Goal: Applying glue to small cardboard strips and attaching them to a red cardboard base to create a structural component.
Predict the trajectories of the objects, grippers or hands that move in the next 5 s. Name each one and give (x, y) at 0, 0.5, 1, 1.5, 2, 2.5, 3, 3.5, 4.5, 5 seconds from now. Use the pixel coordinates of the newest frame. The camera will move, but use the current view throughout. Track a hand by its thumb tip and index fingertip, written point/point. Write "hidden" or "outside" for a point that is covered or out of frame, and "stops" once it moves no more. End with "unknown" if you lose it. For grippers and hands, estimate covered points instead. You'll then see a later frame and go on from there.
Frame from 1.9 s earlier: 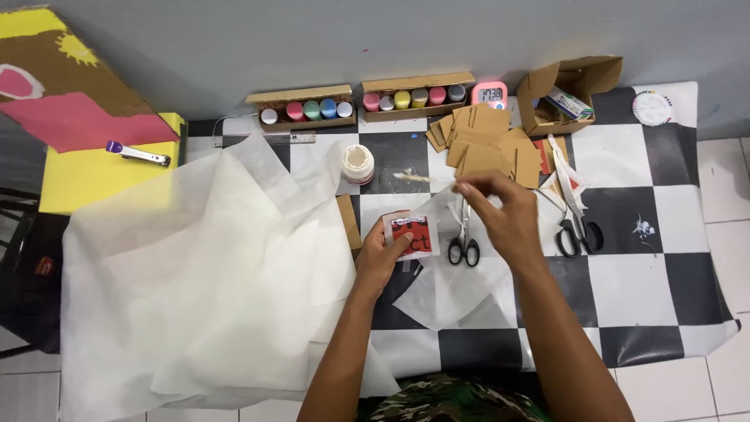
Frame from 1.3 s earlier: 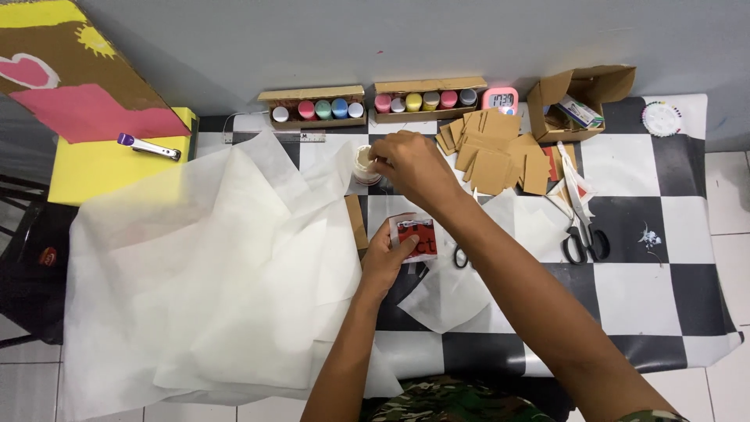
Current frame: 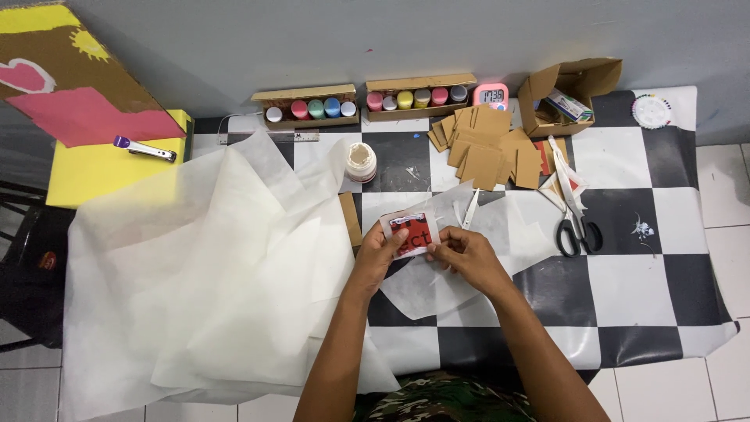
red cardboard square with white fabric edging: (410, 233) (423, 218) (423, 219) (423, 219) (423, 219) (424, 220) (425, 220) (422, 227) (425, 246) (430, 255)
left hand: (408, 229)/(406, 213) (420, 238)/(413, 216) (417, 235)/(413, 215) (418, 236)/(412, 215) (417, 237)/(415, 216) (422, 242)/(416, 215) (419, 241)/(416, 215) (413, 231)/(410, 212) (422, 241)/(416, 213) (425, 252)/(423, 220)
right hand: (427, 248)/(431, 248) (437, 236)/(438, 238) (436, 234)/(437, 237) (434, 239)/(435, 239) (432, 240)/(436, 242) (431, 241)/(434, 242) (428, 239)/(433, 240) (429, 247)/(431, 245) (454, 233)/(442, 238) (443, 233)/(439, 240)

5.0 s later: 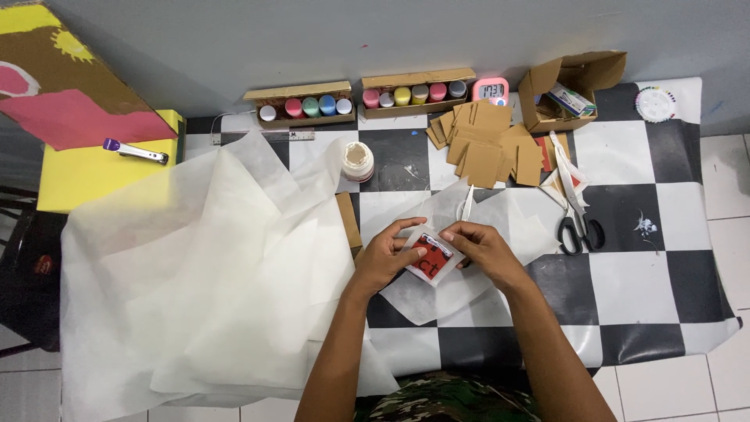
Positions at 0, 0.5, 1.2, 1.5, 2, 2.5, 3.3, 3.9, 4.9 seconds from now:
left hand: (425, 254)/(423, 221) (426, 253)/(425, 220) (420, 250)/(419, 215) (421, 248)/(418, 213) (422, 250)/(418, 214) (422, 252)/(421, 216) (423, 248)/(420, 217) (421, 232)/(420, 232) (422, 241)/(421, 232)
right hand: (443, 233)/(439, 241) (436, 245)/(437, 242) (443, 241)/(437, 235) (435, 254)/(434, 232) (448, 231)/(438, 233) (437, 241)/(434, 240) (435, 235)/(433, 234) (436, 235)/(433, 234) (440, 242)/(439, 243)

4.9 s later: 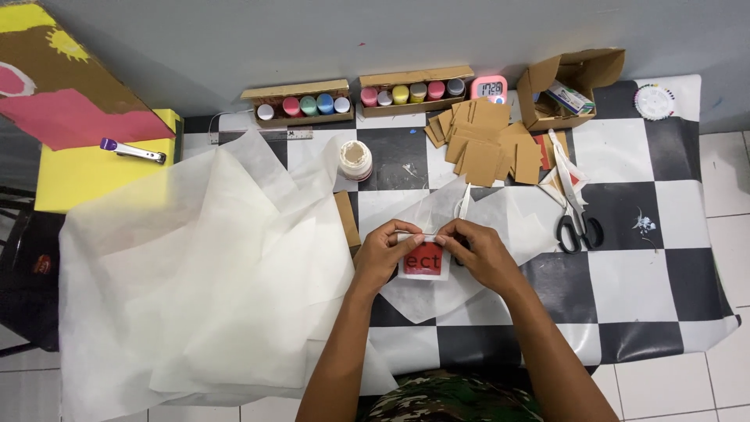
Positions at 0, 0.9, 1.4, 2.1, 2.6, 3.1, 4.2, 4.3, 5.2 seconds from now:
red cardboard square with white fabric edging: (423, 257) (442, 259) (435, 239) (428, 240) (421, 235) (418, 232) (401, 227) stops
wooden glue stick: (354, 152) (354, 152) (354, 152) (354, 152) (354, 152) (354, 152) (354, 152) (351, 152) (443, 195)
left hand: (420, 240)/(419, 231) (430, 255)/(429, 229) (420, 239)/(413, 215) (422, 246)/(414, 220) (419, 240)/(412, 219) (417, 237)/(408, 217) (401, 227)/(397, 215) stops
right hand: (438, 241)/(438, 242) (435, 233)/(434, 232) (453, 244)/(444, 243) (444, 244)/(448, 243) (446, 242)/(443, 233) (427, 241)/(434, 226) (370, 174)/(369, 152) (360, 161)/(356, 150) (475, 185)/(473, 183)

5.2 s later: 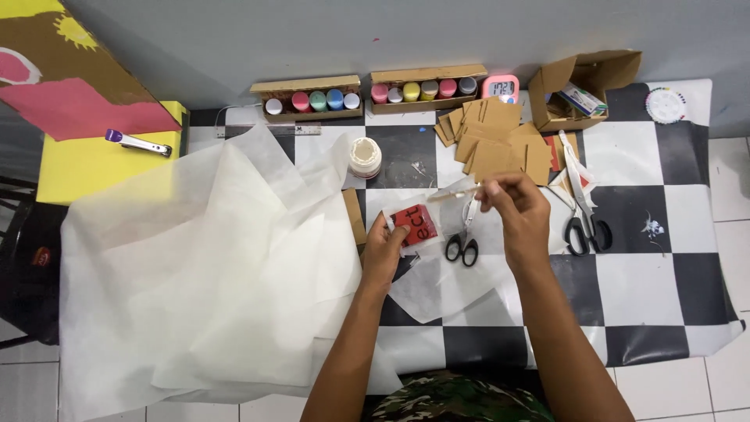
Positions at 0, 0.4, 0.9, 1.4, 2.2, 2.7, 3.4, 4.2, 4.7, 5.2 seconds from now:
wooden glue stick: (455, 193) (458, 213) (460, 218) (460, 232) (464, 228) (468, 235) (465, 239) (466, 230) (465, 214) (467, 235)
right hand: (490, 184)/(488, 182) (492, 204)/(488, 202) (493, 216)/(491, 207) (488, 241)/(489, 231) (491, 232)/(491, 223) (495, 234)/(493, 227) (495, 233)/(494, 231) (493, 222)/(492, 223) (496, 210)/(494, 212) (498, 229)/(490, 227)

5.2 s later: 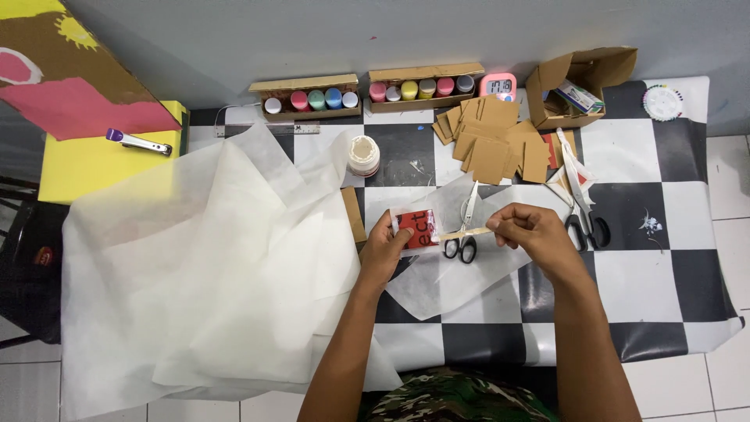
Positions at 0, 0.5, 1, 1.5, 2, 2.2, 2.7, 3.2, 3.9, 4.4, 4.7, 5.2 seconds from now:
red cardboard square with white fabric edging: (417, 229) (416, 229) (414, 229) (414, 231) (414, 230) (414, 230) (417, 233) (414, 234) (413, 232) (416, 227) (429, 212) (425, 209)
wooden glue stick: (464, 233) (465, 227) (464, 233) (383, 142) (366, 148) stops
left hand: (408, 232)/(410, 217) (408, 233)/(410, 216) (408, 233)/(409, 219) (411, 231)/(413, 220) (405, 234)/(409, 219) (407, 233)/(411, 218) (410, 235)/(412, 217) (406, 236)/(412, 219) (395, 228)/(400, 208) (397, 220)/(410, 209) (402, 214)/(403, 200) (403, 217)/(410, 205)
right hand: (495, 226)/(487, 224) (492, 220)/(487, 217) (486, 229)/(484, 223) (398, 127)/(400, 123) (392, 142)/(386, 129) (440, 213)/(434, 210) (440, 231)/(437, 229) (431, 233)/(435, 231) (438, 230)/(432, 225) (438, 229)/(434, 216) (454, 216)/(451, 203) (448, 210)/(445, 198)

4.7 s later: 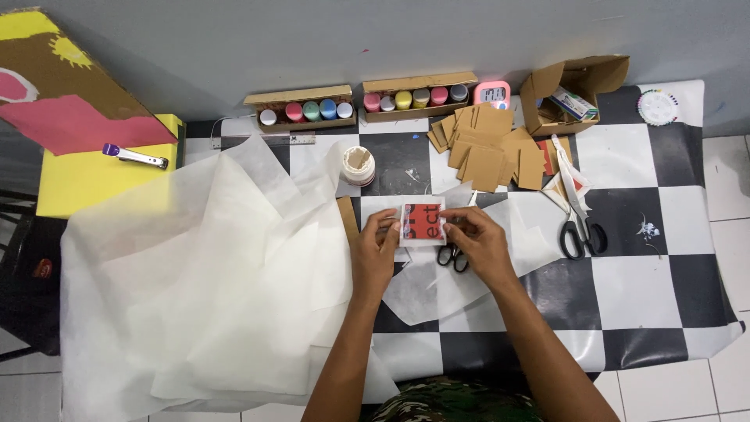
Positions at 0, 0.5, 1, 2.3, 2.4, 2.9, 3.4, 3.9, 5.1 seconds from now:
left hand: (395, 225)/(396, 211) (396, 228)/(402, 215) (404, 226)/(405, 215) (408, 232)/(405, 216) (408, 232)/(405, 215) (408, 232)/(404, 219) (409, 234)/(405, 220) (407, 233)/(404, 207) (407, 235)/(403, 231)
right hand: (447, 226)/(444, 213) (440, 220)/(438, 208) (440, 219)/(430, 213) (435, 228)/(432, 215) (435, 229)/(432, 214) (435, 228)/(433, 216) (434, 228)/(433, 216) (434, 233)/(444, 218) (441, 230)/(438, 229)

